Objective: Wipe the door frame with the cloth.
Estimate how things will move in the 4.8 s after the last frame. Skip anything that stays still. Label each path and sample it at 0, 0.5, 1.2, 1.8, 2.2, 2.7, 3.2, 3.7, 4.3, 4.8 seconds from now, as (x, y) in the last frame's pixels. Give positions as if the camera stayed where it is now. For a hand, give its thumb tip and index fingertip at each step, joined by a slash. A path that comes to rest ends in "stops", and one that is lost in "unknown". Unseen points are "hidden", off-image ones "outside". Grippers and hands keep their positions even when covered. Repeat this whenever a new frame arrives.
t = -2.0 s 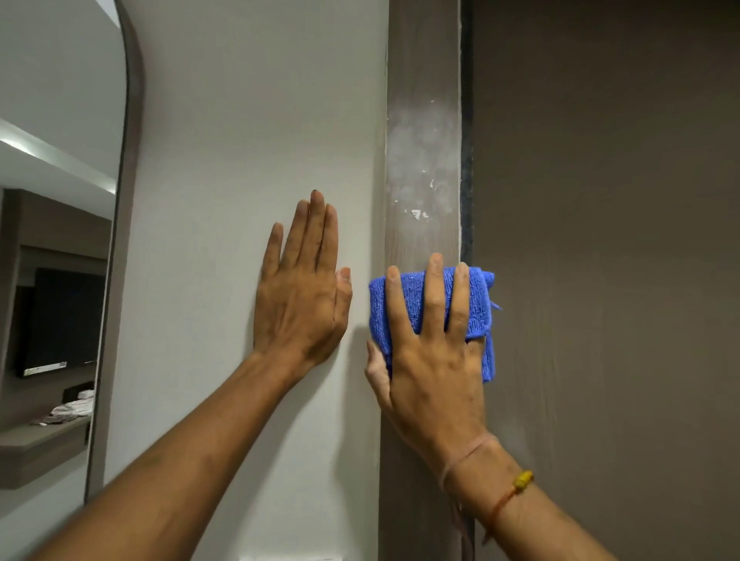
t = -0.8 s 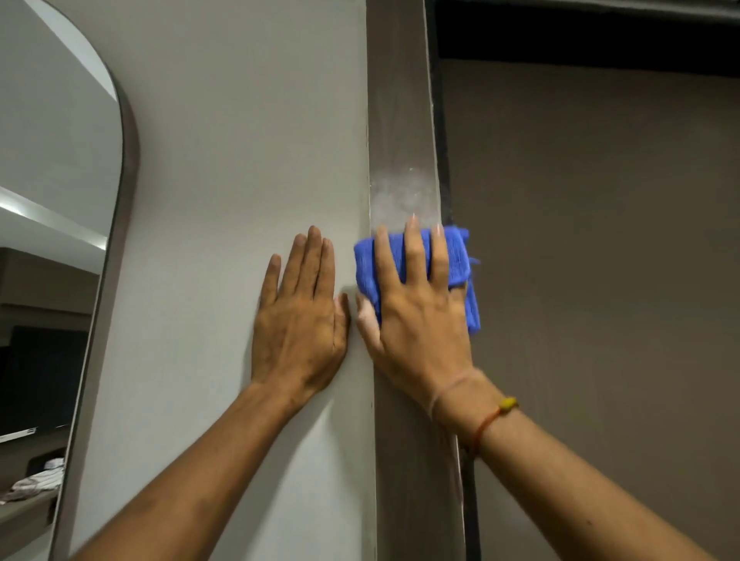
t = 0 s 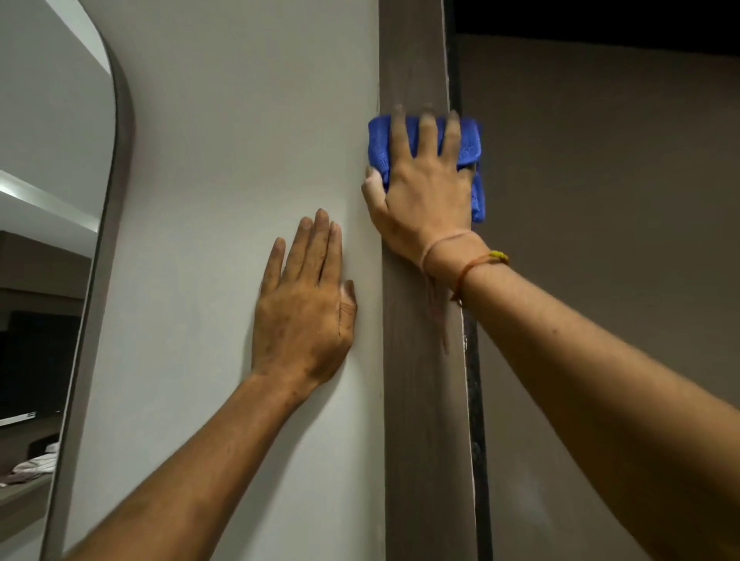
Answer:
blue folded cloth: (425, 167) (426, 207) (428, 234) (427, 294) (427, 233) (431, 223) (432, 217) (431, 244) (427, 279) (425, 283)
right hand: (373, 170)/(400, 110) (370, 217)/(397, 153) (364, 241)/(405, 179) (365, 308)/(401, 242) (365, 237)/(403, 176) (373, 219)/(412, 159) (375, 214)/(410, 156) (375, 247)/(408, 186) (368, 295)/(406, 226) (364, 299)/(403, 227)

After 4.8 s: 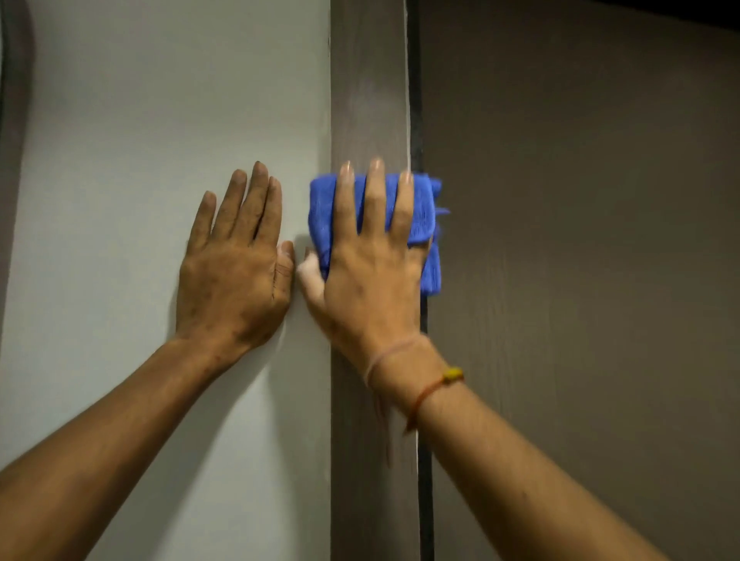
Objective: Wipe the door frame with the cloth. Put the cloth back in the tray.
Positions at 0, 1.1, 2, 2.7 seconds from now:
blue folded cloth: (375, 232) (465, 537) hidden hidden
left hand: (288, 241)/(271, 177) (375, 506)/(393, 497) unknown
right hand: (311, 248)/(353, 172) outside/(453, 449) unknown

